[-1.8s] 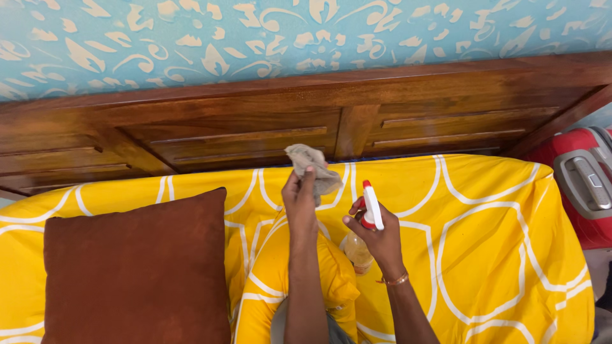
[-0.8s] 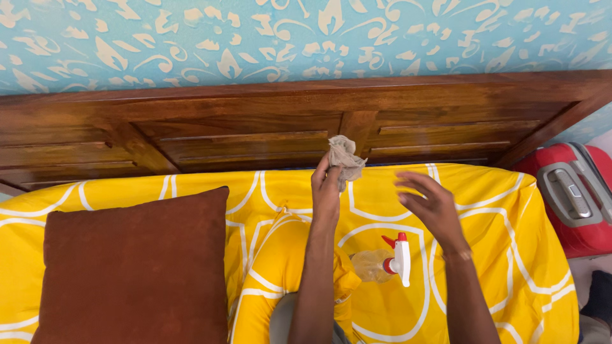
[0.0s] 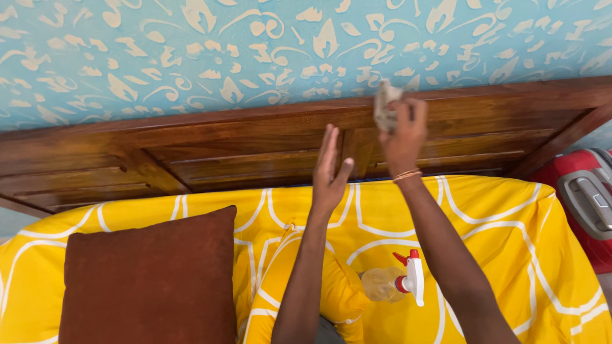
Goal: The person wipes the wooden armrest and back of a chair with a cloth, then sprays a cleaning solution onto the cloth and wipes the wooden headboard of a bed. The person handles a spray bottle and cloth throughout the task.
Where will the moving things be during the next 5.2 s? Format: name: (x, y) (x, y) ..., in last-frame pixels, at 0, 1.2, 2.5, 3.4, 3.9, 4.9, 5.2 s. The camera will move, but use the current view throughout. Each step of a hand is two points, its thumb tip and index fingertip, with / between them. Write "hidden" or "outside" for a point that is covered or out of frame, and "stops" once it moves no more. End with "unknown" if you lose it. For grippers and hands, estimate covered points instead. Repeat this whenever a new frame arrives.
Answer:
grey-beige cloth: (386, 107) (346, 149) (355, 124) (336, 106) (313, 116) (299, 110) (261, 115)
left hand: (350, 159)/(335, 128) (353, 168)/(327, 132) (345, 169)/(320, 134) (334, 161)/(312, 136) (323, 156)/(324, 124) (295, 117)/(309, 100) (256, 122)/(258, 107)
right hand: (384, 120)/(391, 106) (347, 152)/(346, 145) (359, 132)/(353, 125) (336, 113)/(328, 106) (324, 115)/(318, 89) (322, 129)/(323, 91) (316, 134)/(321, 92)

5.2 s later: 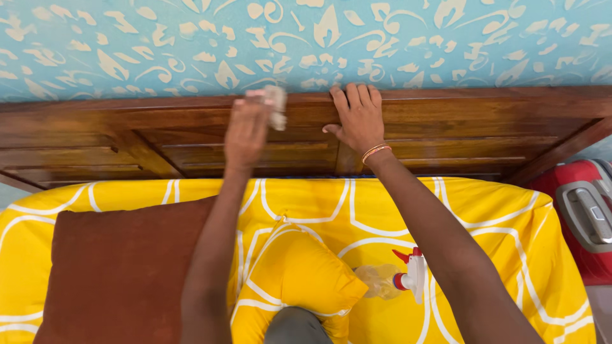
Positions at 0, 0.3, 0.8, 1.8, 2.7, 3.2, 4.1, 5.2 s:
grey-beige cloth: (271, 106) (256, 104) (275, 109) (229, 110) (330, 101) (349, 114) (357, 104) (359, 109)
left hand: (265, 112)/(268, 97) (262, 114)/(258, 95) (267, 117)/(272, 96) (230, 121)/(225, 97) (324, 81)/(322, 81) (331, 106)/(309, 89) (332, 119)/(317, 84) (336, 119)/(323, 83)
right hand: (326, 131)/(335, 87) (324, 130)/(335, 87) (324, 133)/(334, 91) (325, 132)/(338, 89) (334, 118)/(330, 87) (357, 125)/(343, 110) (351, 122)/(349, 110) (356, 127)/(345, 113)

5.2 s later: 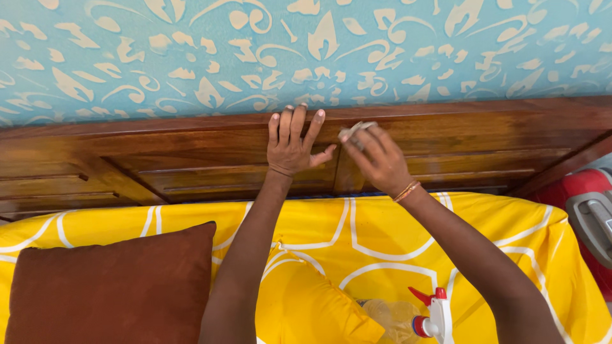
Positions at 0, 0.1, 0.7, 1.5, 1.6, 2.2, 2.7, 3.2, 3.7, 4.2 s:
grey-beige cloth: (357, 133) (346, 153) (354, 165) (383, 119) (388, 114) (360, 127) (348, 121) (387, 169) (437, 207) (458, 238)
clear spray bottle with red and white trigger: (407, 323) (407, 323) (407, 323) (407, 323) (407, 323) (407, 323) (407, 323) (407, 323) (407, 323) (423, 305)
left hand: (335, 144)/(320, 110) (335, 145)/(320, 111) (332, 142)/(318, 112) (328, 141)/(315, 111) (329, 141)/(315, 111) (327, 142)/(314, 112) (329, 142)/(315, 112) (324, 143)/(312, 111) (384, 273)/(356, 217) (400, 288)/(403, 258)
right hand: (355, 150)/(344, 138) (349, 169)/(336, 158) (361, 177)/(346, 164) (378, 137)/(368, 124) (379, 129)/(374, 118) (357, 141)/(350, 132) (348, 135)/(338, 126) (392, 175)/(390, 157) (463, 210)/(445, 190) (471, 243)/(462, 224)

